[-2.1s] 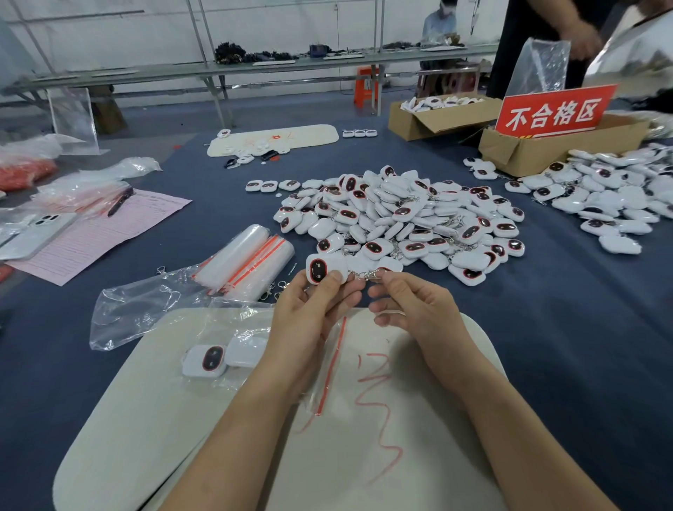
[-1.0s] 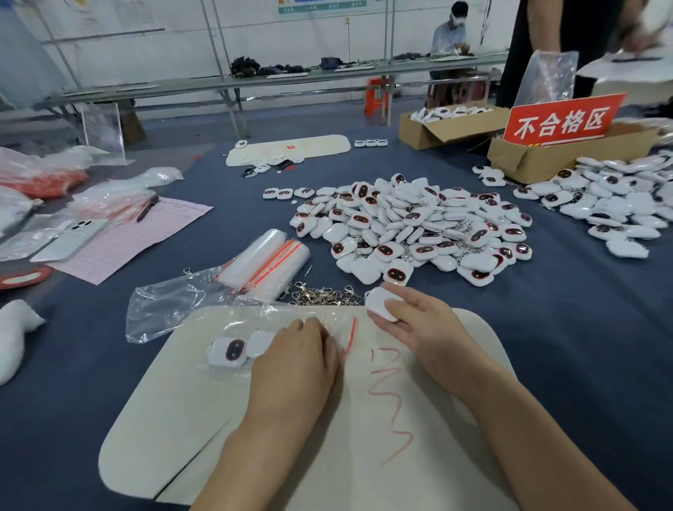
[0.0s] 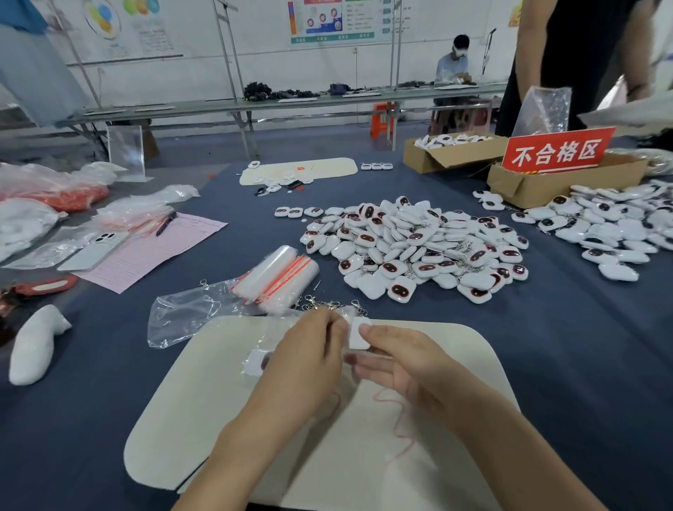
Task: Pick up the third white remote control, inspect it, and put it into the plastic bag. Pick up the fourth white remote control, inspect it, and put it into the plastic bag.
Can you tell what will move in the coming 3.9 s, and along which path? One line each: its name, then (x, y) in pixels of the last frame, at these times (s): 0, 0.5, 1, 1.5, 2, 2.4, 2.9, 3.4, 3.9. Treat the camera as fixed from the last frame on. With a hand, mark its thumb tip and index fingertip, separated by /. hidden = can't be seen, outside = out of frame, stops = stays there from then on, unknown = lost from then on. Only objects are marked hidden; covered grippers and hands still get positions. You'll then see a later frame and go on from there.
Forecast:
white remote control with dark oval panel: (359, 333) (371, 327) (346, 337) hidden hidden hidden hidden (315, 334) (315, 334)
white remote control with dark oval panel: (372, 286) (372, 286) (372, 286) (372, 286) (374, 289) (365, 280) (380, 279) (386, 283) (386, 286)
clear zip bag with red seal: (294, 348) (311, 348) (344, 354) (347, 350) (323, 367) stops
left hand: (339, 322)/(341, 342) (363, 321)/(362, 339) (304, 304)/(313, 311) (334, 308)/(344, 304) (377, 298)/(371, 275) (360, 268)/(366, 291) (372, 278)/(384, 272) (379, 284)/(385, 265) (380, 285)/(388, 280)
right hand: (354, 329)/(350, 339) (355, 347)/(353, 332) (361, 350)/(363, 320) (367, 341)/(352, 317) (414, 297)/(396, 288) (395, 289)/(389, 278) (393, 291)/(385, 288) (396, 286)/(395, 278) (393, 288)/(394, 282)

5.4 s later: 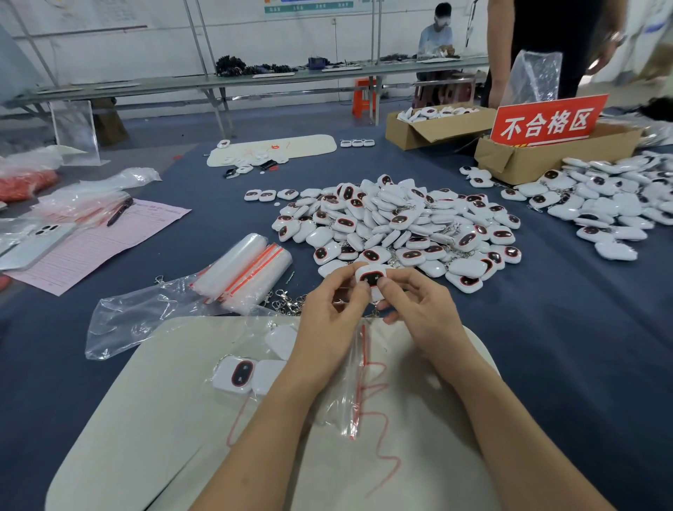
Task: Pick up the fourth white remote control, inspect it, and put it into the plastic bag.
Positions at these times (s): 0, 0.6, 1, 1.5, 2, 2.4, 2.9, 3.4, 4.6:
white remote control with dark oval panel: (370, 280) (368, 285) (368, 284) (366, 278) (369, 286) (375, 278) (345, 280) (366, 276) (368, 292)
left hand: (365, 281)/(374, 267) (370, 295)/(371, 273) (370, 294)/(371, 273) (353, 279)/(362, 258) (356, 286)/(367, 264) (352, 271)/(371, 277) (323, 265)/(349, 282) (354, 274)/(361, 276) (357, 300)/(363, 289)
right hand: (379, 280)/(379, 277) (376, 285)/(375, 285) (377, 283)/(374, 285) (371, 289)/(369, 271) (369, 296)/(372, 266) (378, 284)/(386, 257) (375, 294)/(371, 277) (383, 287)/(381, 267) (378, 294)/(395, 298)

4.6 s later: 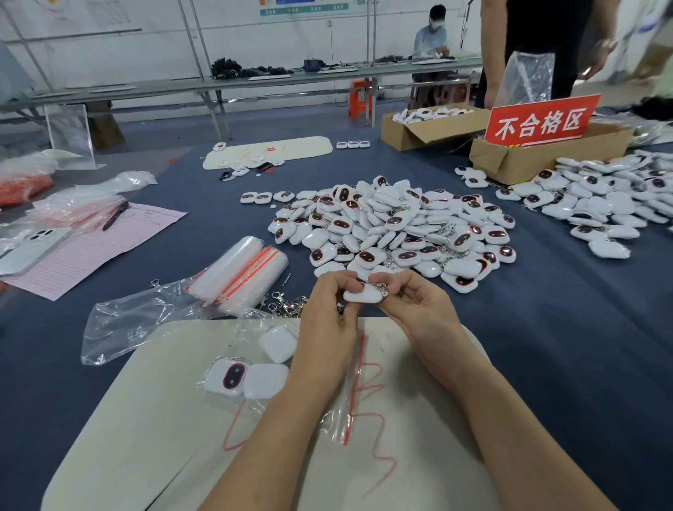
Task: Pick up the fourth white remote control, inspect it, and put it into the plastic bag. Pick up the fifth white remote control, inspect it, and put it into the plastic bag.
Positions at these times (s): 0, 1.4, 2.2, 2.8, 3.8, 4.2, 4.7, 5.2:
white remote control with dark oval panel: (363, 293) (357, 353) (360, 347) (369, 334) (331, 362) (318, 363) (328, 361) (328, 361)
clear zip bag with red seal: (282, 375) (273, 375) (278, 374) (296, 375) (321, 385) (321, 394) (320, 383) (320, 383)
left hand: (353, 301)/(358, 290) (328, 343)/(334, 355) (353, 331)/(353, 353) (372, 340)/(369, 366) (273, 274)/(281, 299) (303, 319)/(306, 311) (328, 285)/(324, 280) (387, 282)/(368, 284)
right hand: (373, 295)/(390, 298) (361, 352)/(351, 334) (360, 371)/(339, 357) (364, 357)/(363, 327) (374, 303)/(359, 292) (314, 345)/(319, 341) (391, 285)/(380, 279) (419, 275)/(419, 263)

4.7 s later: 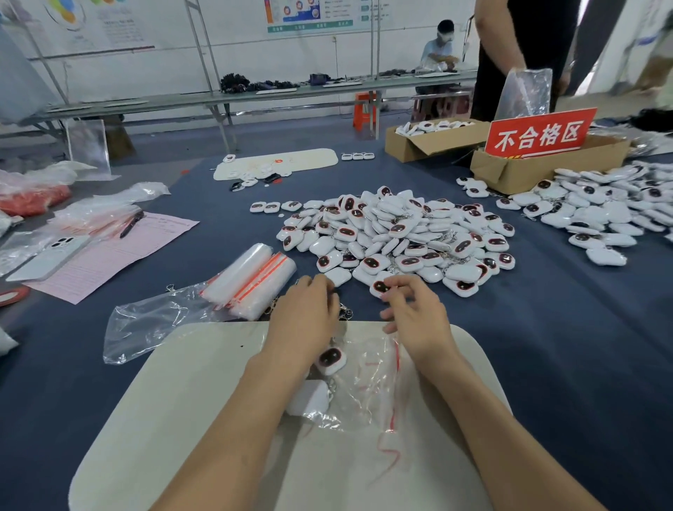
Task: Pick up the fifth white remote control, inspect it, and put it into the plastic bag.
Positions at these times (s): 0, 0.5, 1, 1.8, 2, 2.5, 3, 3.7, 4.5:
white remote control with dark oval panel: (384, 286) (391, 284) (375, 274) (372, 272) (373, 275) (375, 280) (375, 279) (378, 281) (375, 276)
left hand: (334, 289)/(330, 284) (391, 287)/(372, 289) (362, 274)/(364, 259) (366, 278)/(368, 262) (367, 280)/(373, 269) (369, 286)/(370, 274) (367, 287)/(372, 273) (371, 287)/(376, 273) (368, 282)/(369, 271)
right hand: (395, 290)/(384, 284) (421, 281)/(421, 269) (396, 279)/(383, 272) (378, 285)/(378, 275) (381, 283)/(376, 276) (383, 286)/(378, 280) (382, 285)/(378, 284) (384, 285)/(384, 291) (381, 290)/(376, 278)

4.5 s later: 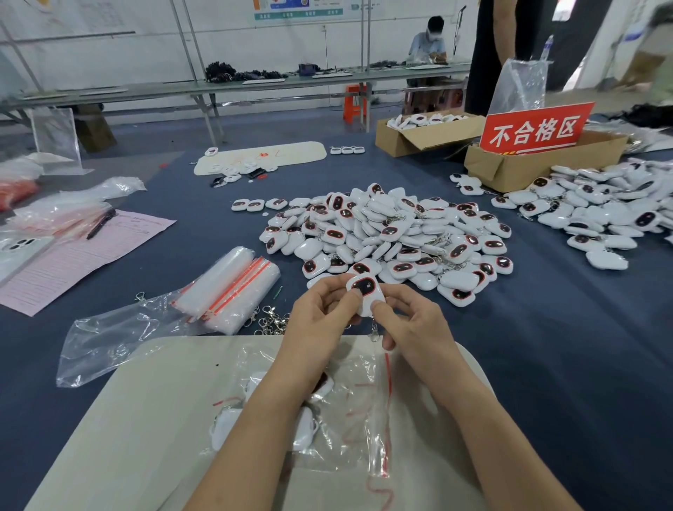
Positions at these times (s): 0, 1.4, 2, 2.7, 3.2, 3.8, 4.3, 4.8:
white remote control with dark oval panel: (365, 292) (345, 279) (342, 286) (362, 294) (363, 292) (381, 295) (400, 310) (404, 396)
clear zip bag with red seal: (307, 412) (307, 412) (307, 412) (307, 412) (307, 412) (307, 412) (307, 412) (288, 413)
left hand: (357, 293)/(359, 281) (334, 278)/(333, 267) (325, 287)/(339, 270) (345, 271)/(346, 322) (344, 270)/(354, 318) (358, 295)/(370, 275) (370, 319)/(363, 313) (354, 375)/(351, 401)
right hand: (372, 301)/(366, 288) (365, 307)/(359, 295) (385, 291)/(372, 282) (375, 291)/(369, 307) (374, 289)/(371, 313) (378, 304)/(385, 284) (391, 311)/(401, 302) (405, 372)/(392, 364)

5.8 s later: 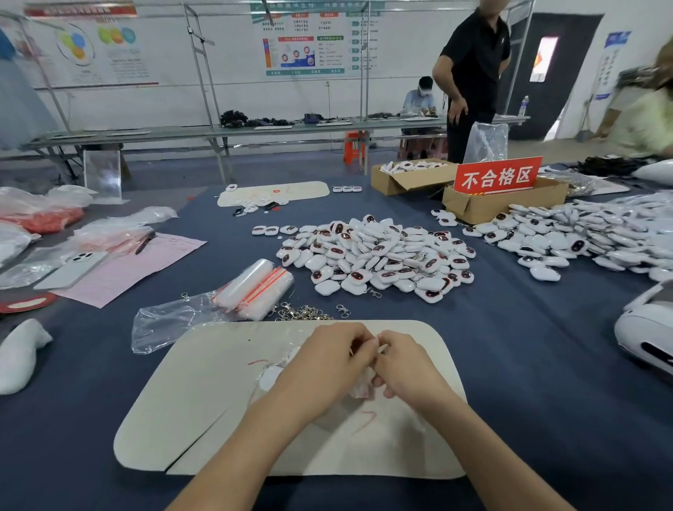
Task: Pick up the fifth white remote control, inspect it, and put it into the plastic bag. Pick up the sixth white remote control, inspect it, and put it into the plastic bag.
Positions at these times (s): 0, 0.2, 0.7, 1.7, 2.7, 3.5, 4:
white remote control with dark oval panel: (351, 355) (348, 356) (340, 357) (281, 329) stops
white remote control with dark oval panel: (360, 276) (360, 276) (360, 276) (360, 276) (361, 275) (355, 287) (359, 291)
clear zip bag with red seal: (316, 371) (324, 375) (336, 370) (310, 366) (294, 363) stops
left hand: (375, 336)/(375, 349) (376, 334)/(374, 352) (332, 300)/(345, 319) (360, 319)/(356, 316) (360, 273)/(358, 267) (346, 285)/(353, 282) (351, 291)/(359, 292)
right hand: (377, 356)/(365, 357) (378, 353)/(370, 361) (374, 351)/(370, 348) (377, 292)/(371, 281) (376, 285)/(375, 268) (364, 291)/(356, 277) (363, 287)/(360, 284)

